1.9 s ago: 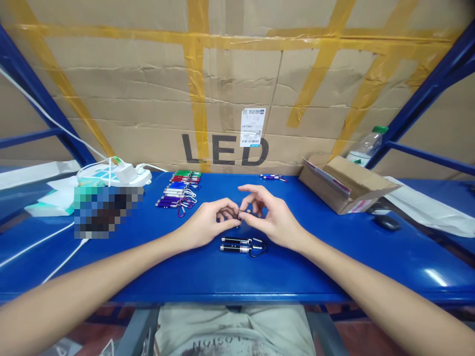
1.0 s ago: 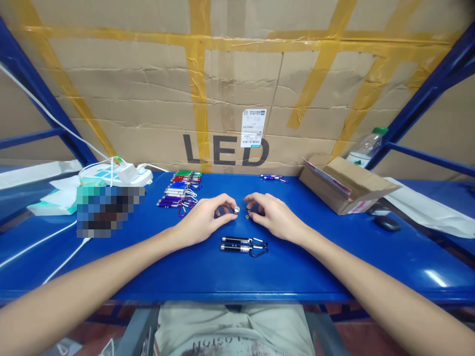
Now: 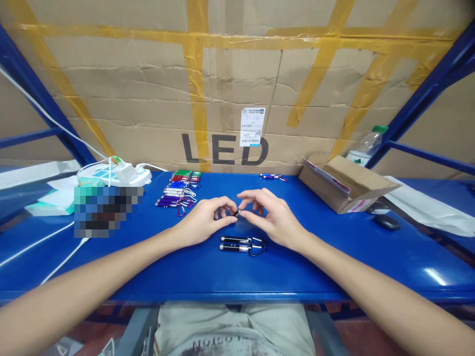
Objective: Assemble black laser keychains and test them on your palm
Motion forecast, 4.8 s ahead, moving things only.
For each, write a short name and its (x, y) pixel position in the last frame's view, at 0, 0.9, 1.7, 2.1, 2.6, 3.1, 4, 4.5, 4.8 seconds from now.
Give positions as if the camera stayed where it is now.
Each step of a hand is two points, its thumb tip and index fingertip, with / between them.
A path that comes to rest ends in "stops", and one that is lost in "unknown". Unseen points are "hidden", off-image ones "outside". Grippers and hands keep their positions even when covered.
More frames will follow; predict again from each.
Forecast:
right hand: (243, 212)/(237, 198) (249, 211)/(241, 202) (258, 194)/(252, 190) (254, 206)/(249, 208) (245, 208)/(245, 210) (246, 208)/(245, 211) (243, 212)/(248, 210) (242, 205)/(246, 209) (241, 211)/(246, 217)

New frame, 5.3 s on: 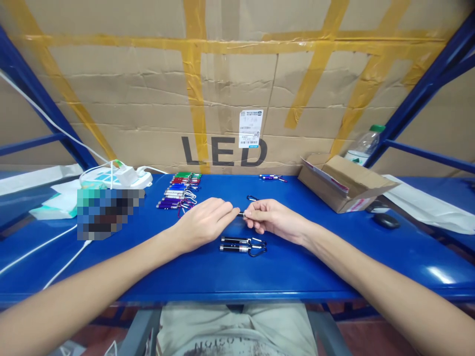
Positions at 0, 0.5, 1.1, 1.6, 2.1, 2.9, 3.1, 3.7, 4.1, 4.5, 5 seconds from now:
black laser pointer body: (239, 214) (231, 205) (233, 209) (233, 210) (233, 212) (232, 212) (231, 213) (232, 213) (228, 206) stops
end cap with black carabiner: (252, 199) (252, 199) (251, 203) (245, 203) (240, 205) (238, 206) (238, 207) (240, 208) (240, 201) (245, 200) (246, 204)
small silver threaded ring: (243, 215) (240, 204) (240, 206) (239, 208) hidden hidden hidden hidden hidden hidden hidden
left hand: (231, 218)/(240, 212) (232, 208)/(236, 205) (234, 216)/(236, 209) (234, 215)/(236, 211) (235, 216)/(234, 213) (235, 216)/(233, 214) (236, 217)/(233, 216) (236, 215)/(233, 215) (234, 209)/(233, 206) (233, 209)/(236, 206) (234, 211)/(237, 208)
right hand: (244, 213)/(250, 219) (256, 201)/(251, 199) (257, 203)/(257, 208) (245, 203)/(248, 206) (243, 205)/(237, 205) (241, 207)/(235, 209) (240, 208)/(237, 216) (241, 211)/(236, 218) (243, 203)/(239, 211) (246, 198)/(242, 198) (246, 202)/(247, 204)

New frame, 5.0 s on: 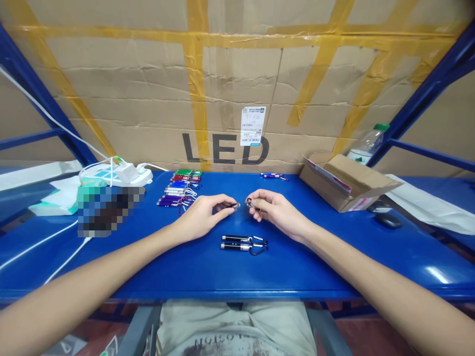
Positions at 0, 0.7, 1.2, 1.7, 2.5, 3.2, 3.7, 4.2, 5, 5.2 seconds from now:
end cap with black carabiner: (249, 202) (245, 205) (244, 207) (244, 206) (244, 207) (245, 207) (244, 210) (245, 208) stops
left hand: (236, 209)/(238, 206) (236, 213)/(240, 210) (238, 214)/(240, 211) (239, 214)/(240, 211) (238, 213)/(240, 210) (237, 211)/(240, 209) (242, 215)/(240, 214) (238, 214)/(236, 212) stops
right hand: (247, 200)/(248, 203) (245, 205)/(245, 204) (244, 206)/(242, 204) (241, 211)/(243, 207) (243, 208)/(242, 209) (243, 208)/(247, 207) (243, 211)/(247, 210) stops

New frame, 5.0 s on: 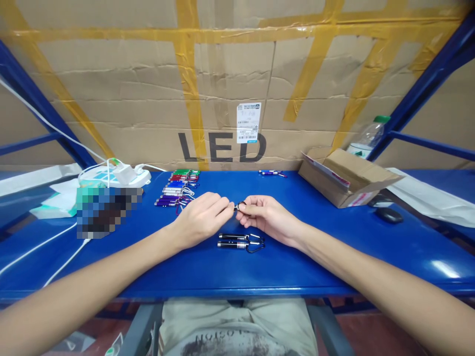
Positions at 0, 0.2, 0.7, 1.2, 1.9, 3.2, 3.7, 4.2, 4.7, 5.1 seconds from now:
left hand: (233, 208)/(228, 213) (233, 209)/(229, 212) (233, 212)/(234, 209) (231, 211)/(227, 216) (231, 215)/(226, 224) (232, 208)/(233, 216) (232, 212)/(231, 214) (231, 214)/(228, 218) (232, 207)/(233, 208) (233, 207)/(235, 206)

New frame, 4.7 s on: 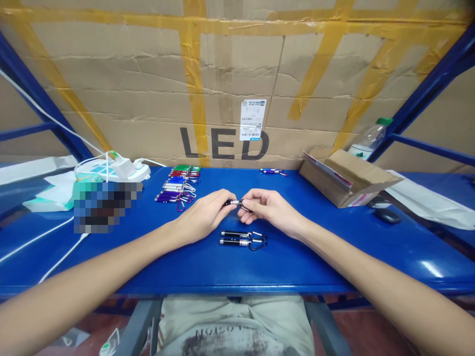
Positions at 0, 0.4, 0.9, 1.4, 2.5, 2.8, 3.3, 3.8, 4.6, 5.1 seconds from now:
black laser pointer body: (230, 203) (228, 203) (229, 206) (229, 207) (238, 222) (237, 222) (238, 222) (249, 195) (247, 207) (248, 204)
end cap with black carabiner: (244, 205) (243, 202) (244, 207) (244, 209) (254, 219) hidden hidden hidden hidden hidden
left hand: (234, 205)/(235, 206) (236, 205)/(237, 204) (237, 207)/(235, 208) (236, 210)/(236, 212) (236, 215)/(235, 217) (223, 177)/(226, 186) (218, 173)/(229, 182) (217, 172)/(229, 183) (206, 165)/(231, 179) (200, 163)/(227, 174)
right hand: (240, 202)/(242, 206) (238, 206)/(240, 204) (243, 205)/(243, 210) (240, 207)/(242, 213) (259, 216)/(257, 220) (245, 222)/(241, 215) (240, 224)/(240, 221) (247, 200)/(242, 197) (245, 210)/(242, 215) (246, 208)/(243, 213)

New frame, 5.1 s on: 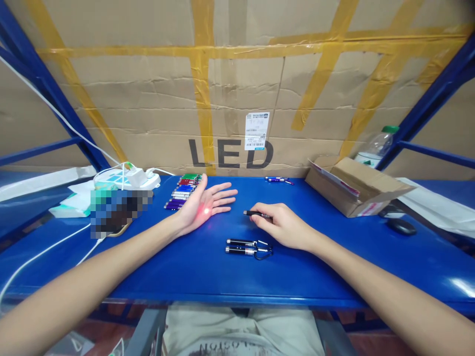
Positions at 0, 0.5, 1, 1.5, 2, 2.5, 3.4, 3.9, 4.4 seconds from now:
black laser pointer body: (254, 213) (253, 214) (256, 212) (255, 213) (254, 211) (254, 211) (259, 207) (258, 209) (260, 204)
left hand: (208, 174)/(234, 184) (209, 174)/(233, 184) (205, 172)/(234, 183) (210, 176)/(233, 188) (215, 180)/(235, 192) (212, 180)/(230, 189) (211, 177)/(230, 187) (208, 175)/(228, 186) (214, 184)/(229, 184)
right hand: (251, 217)/(249, 222) (250, 214)/(249, 223) (252, 215)/(252, 222) (252, 216)/(251, 224) (252, 214)/(249, 220) (250, 213)/(249, 220) (255, 210)/(255, 216) (257, 211)/(255, 217) (258, 207)/(256, 213)

